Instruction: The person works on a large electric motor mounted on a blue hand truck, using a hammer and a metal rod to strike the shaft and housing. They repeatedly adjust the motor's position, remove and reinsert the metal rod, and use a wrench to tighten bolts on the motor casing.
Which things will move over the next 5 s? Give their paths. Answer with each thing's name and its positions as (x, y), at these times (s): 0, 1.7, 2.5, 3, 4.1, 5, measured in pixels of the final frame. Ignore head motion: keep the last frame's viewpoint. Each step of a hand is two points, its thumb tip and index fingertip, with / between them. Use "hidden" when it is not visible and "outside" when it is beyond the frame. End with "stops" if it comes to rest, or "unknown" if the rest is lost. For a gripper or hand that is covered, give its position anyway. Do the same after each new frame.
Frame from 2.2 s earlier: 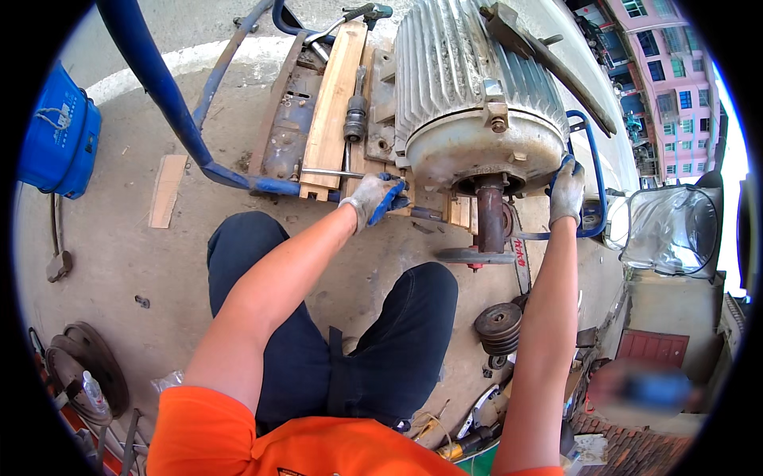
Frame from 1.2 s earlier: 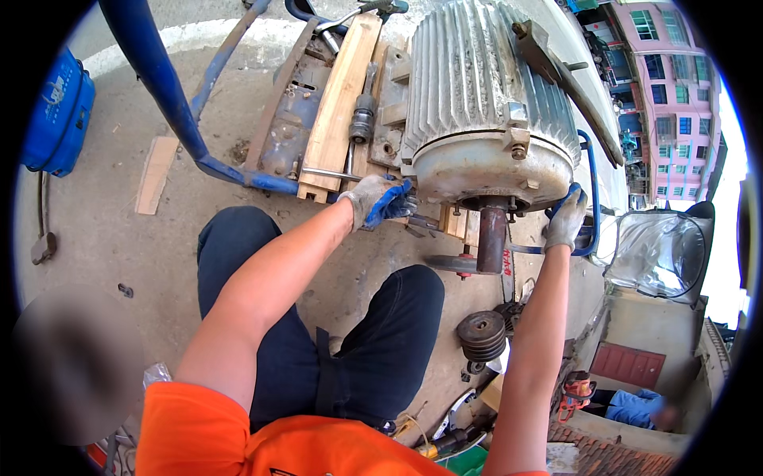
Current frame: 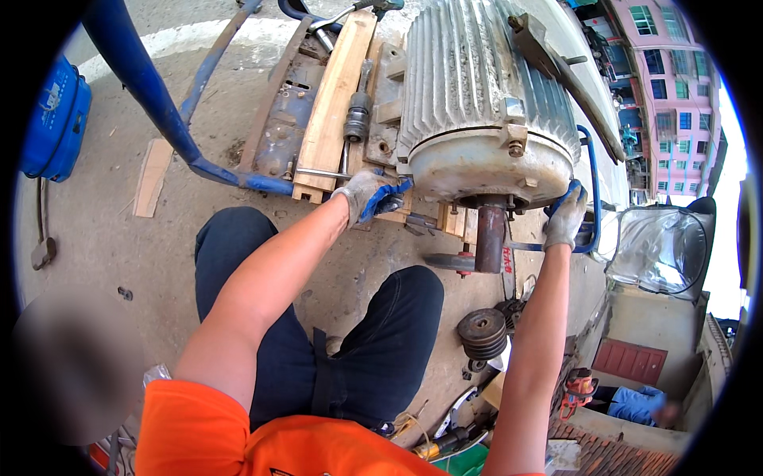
left hand: (405, 182)/(410, 187) (402, 124)/(395, 125) (566, 153)/(573, 134) (561, 138)/(572, 123) (558, 144)/(571, 127) (562, 154)/(574, 138)
right hand: (578, 186)/(575, 184) (583, 196)/(590, 195) (462, 219)/(461, 213) (455, 195)/(459, 189) (463, 193)/(447, 192) (468, 193)/(446, 192)

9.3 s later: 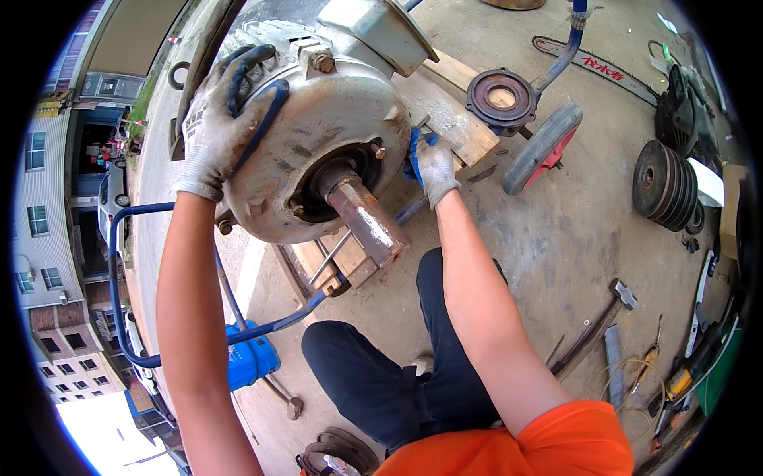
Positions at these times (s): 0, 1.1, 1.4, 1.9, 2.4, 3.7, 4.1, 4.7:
left hand: (275, 89)/(263, 55) (263, 88)/(254, 54) (268, 220)/(288, 213) (290, 190)/(315, 196) (318, 229)/(340, 222) (321, 265)/(323, 258) (265, 410)/(274, 380) (125, 383)/(140, 365)
right hand: (419, 121)/(409, 147) (429, 120)/(431, 137) (367, 149)/(393, 146) (376, 145)/(395, 134) (376, 151)/(397, 150) (471, 145)/(468, 151) (439, 333)/(439, 334) (334, 439)/(357, 444)

